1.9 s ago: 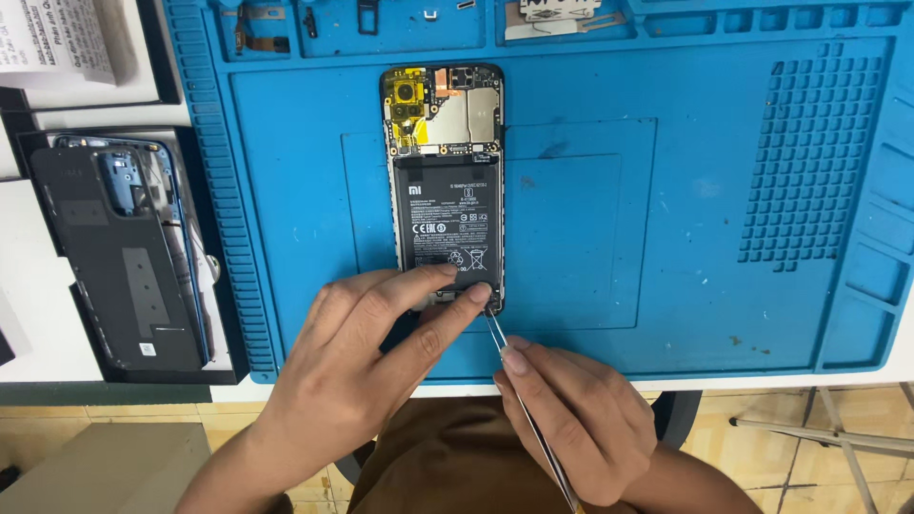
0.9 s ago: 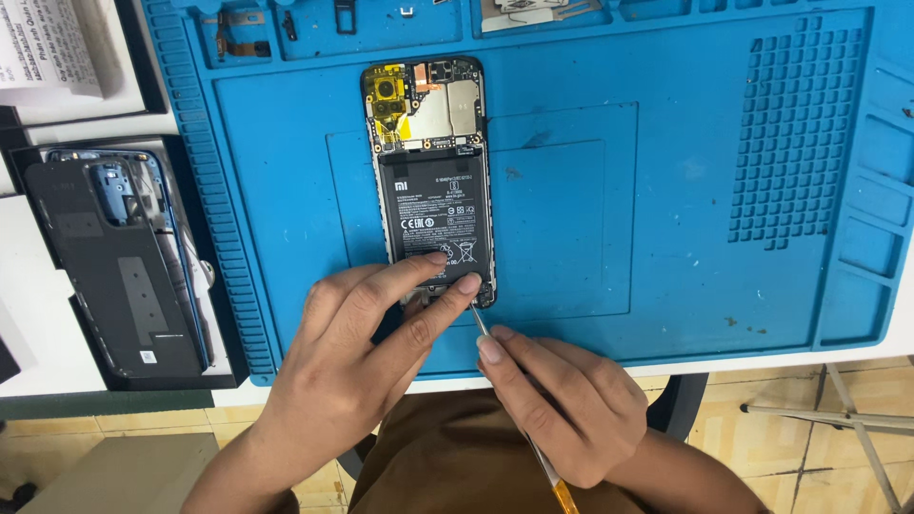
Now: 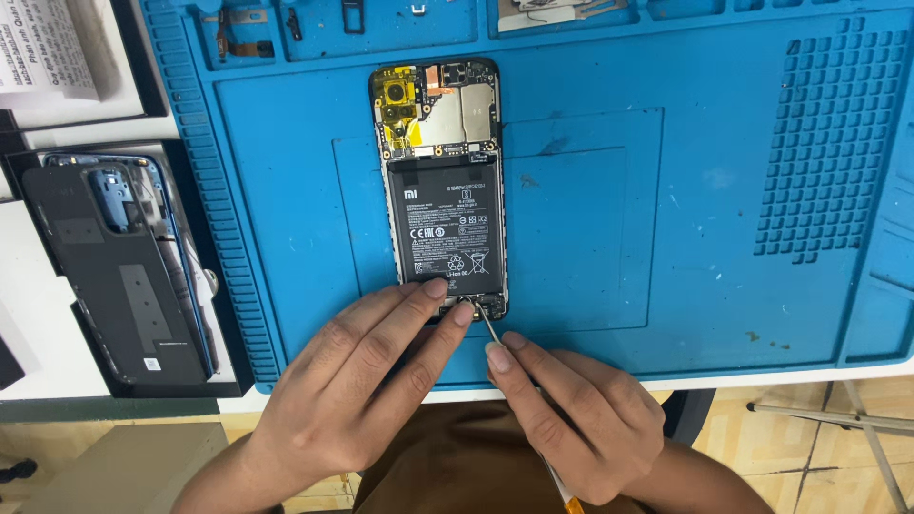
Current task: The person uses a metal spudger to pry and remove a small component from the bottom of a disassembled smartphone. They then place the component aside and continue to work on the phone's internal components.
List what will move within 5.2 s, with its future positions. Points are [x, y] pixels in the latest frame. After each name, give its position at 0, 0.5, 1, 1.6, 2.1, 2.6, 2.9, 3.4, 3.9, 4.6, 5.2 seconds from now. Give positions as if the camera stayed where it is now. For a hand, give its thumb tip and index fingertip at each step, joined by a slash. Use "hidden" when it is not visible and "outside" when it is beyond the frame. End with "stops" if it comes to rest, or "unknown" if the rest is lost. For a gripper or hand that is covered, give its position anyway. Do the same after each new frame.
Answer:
metal tweezers with orange tape: [533, 415] [530, 414] [538, 410] [543, 401] [536, 395] [542, 398] [542, 397] [545, 399] [550, 400] stops
right hand: [496, 364]/[497, 354] [499, 362]/[494, 354] [500, 360]/[497, 350] [501, 355]/[492, 332] [504, 351]/[490, 333] [508, 350]/[489, 328] [508, 351]/[494, 331] [505, 359]/[496, 337] [505, 351]/[496, 333] [507, 357]/[492, 332] [509, 358]/[494, 331]

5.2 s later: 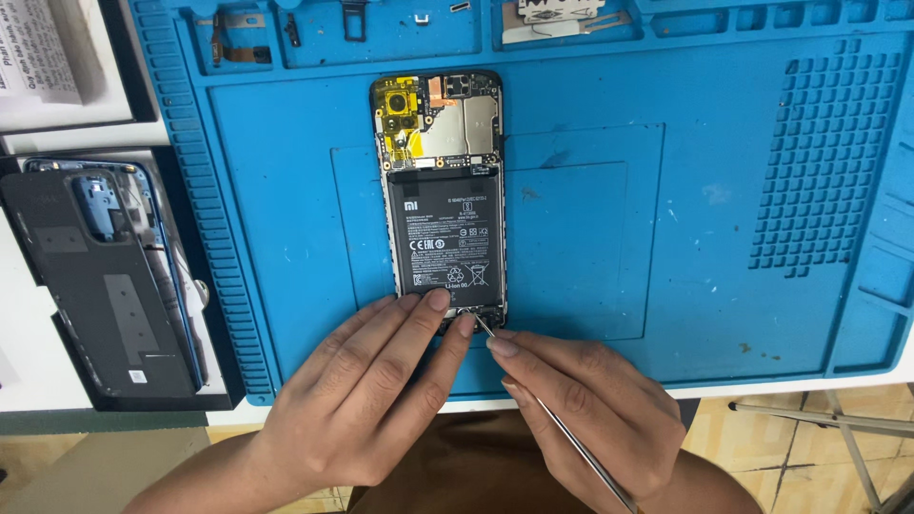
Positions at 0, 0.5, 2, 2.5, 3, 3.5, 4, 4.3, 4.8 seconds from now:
metal tweezers with orange tape: [557, 420] [592, 420] [588, 420] [588, 421] [590, 422] [594, 425] [594, 396] [578, 394] [547, 413]
left hand: [443, 357]/[470, 323] [448, 352]/[483, 321] [451, 344]/[485, 323] [455, 352]/[489, 324] [456, 356]/[489, 324] [456, 352]/[489, 325] [452, 375]/[475, 321] [448, 370]/[470, 323] [437, 360]/[467, 319]
right hand: [514, 371]/[499, 344] [547, 384]/[538, 349] [546, 379]/[532, 349] [544, 377]/[536, 349] [544, 379]/[541, 362] [549, 377]/[537, 352] [544, 340]/[530, 299] [527, 332]/[521, 299] [517, 353]/[513, 330]

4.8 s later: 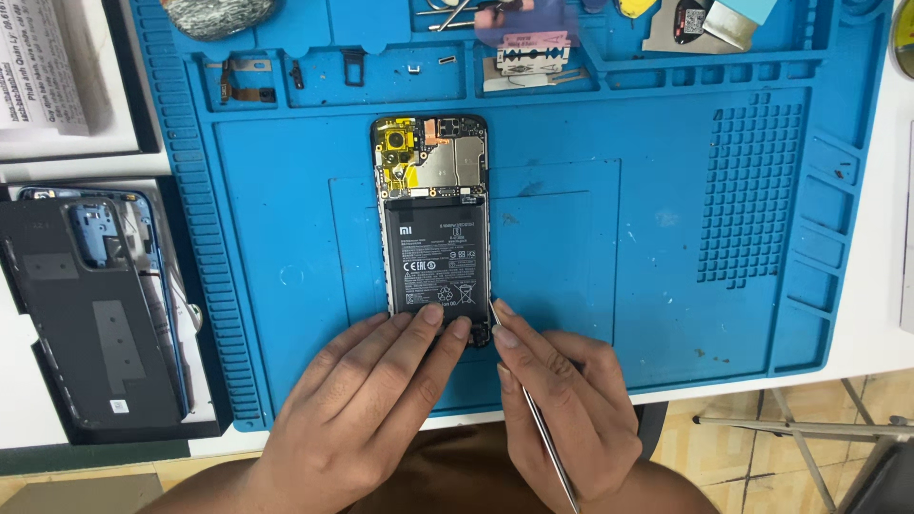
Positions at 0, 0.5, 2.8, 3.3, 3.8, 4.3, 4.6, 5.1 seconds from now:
black phone back cover: [84, 311] [84, 311] [84, 311] [81, 319] outside outside outside outside
left hand: [432, 369]/[460, 329] [434, 365]/[462, 324] outside outside outside outside outside outside
right hand: [506, 358]/[503, 336] [507, 380]/[504, 356] unknown

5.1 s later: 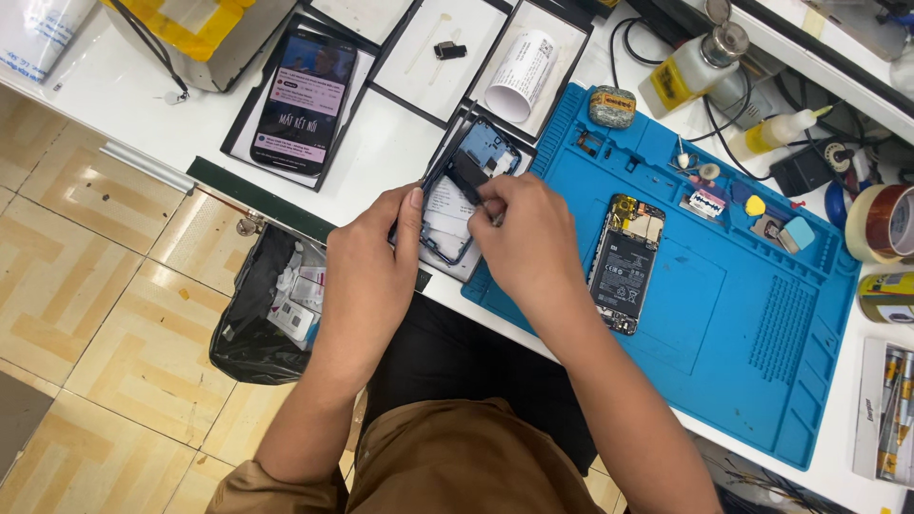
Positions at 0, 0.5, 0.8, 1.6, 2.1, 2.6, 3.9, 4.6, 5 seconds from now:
opened smartphone with exposed battery: [624, 264] [624, 264] [624, 264] [624, 264] [624, 264] [635, 267] [684, 265] [629, 256] [623, 256]
black phone back cover: [427, 186] [442, 181] [448, 180] [459, 183] [447, 187] stops
black flex ribbon cable: [481, 201] [514, 184] [498, 200] [759, 318] [761, 326] [806, 342] [757, 319] [674, 251] [671, 246]
left hand: [420, 199]/[425, 187] [445, 218]/[437, 166] [479, 207]/[480, 181] [528, 254]/[525, 173] [554, 260]/[553, 177] [647, 299]/[718, 320] [724, 268]/[762, 242] [632, 248]/[657, 215] [620, 245]/[655, 222]
right hand: [479, 215]/[476, 196] [496, 176]/[501, 207] [485, 196]/[489, 220] [760, 332]/[750, 332] [748, 338]/[741, 341] [783, 354]/[769, 347] [738, 333]/[727, 329] [664, 269]/[682, 259] [657, 277]/[668, 267]

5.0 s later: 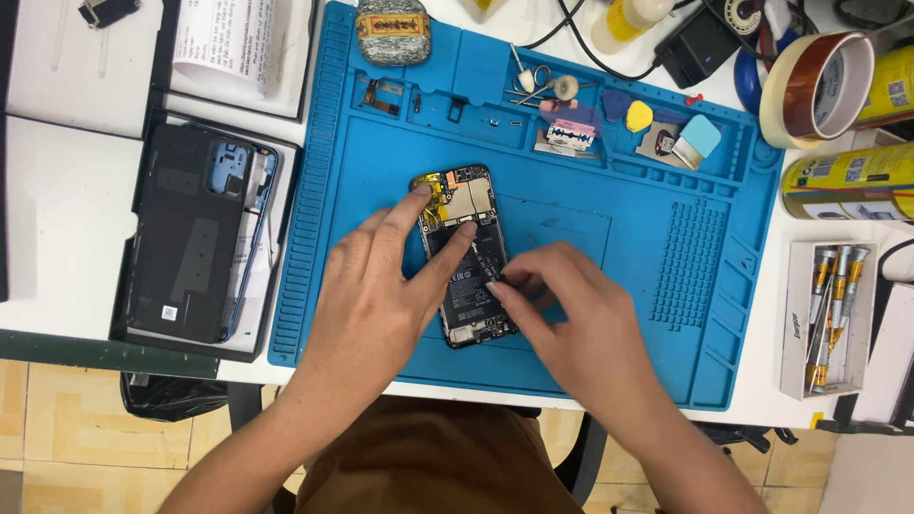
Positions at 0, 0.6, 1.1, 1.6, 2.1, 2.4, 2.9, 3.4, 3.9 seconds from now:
black flex ribbon cable: [487, 266] [490, 270] [478, 273] [470, 281] [475, 281] [474, 280] [487, 282] [510, 262] [511, 257]
left hand: [438, 261]/[468, 225] [453, 259]/[471, 211] [451, 263]/[466, 217] [368, 256]/[389, 230] outside outside [269, 297]/[287, 264] [485, 247]/[508, 206] [482, 246]/[512, 207]
right hand: [495, 293]/[507, 276] [482, 318]/[481, 282] [477, 331]/[473, 288] [468, 337]/[465, 298] [473, 340]/[465, 297] [472, 342]/[465, 299] [482, 341]/[480, 298] [505, 320]/[510, 280] [507, 310]/[517, 273]

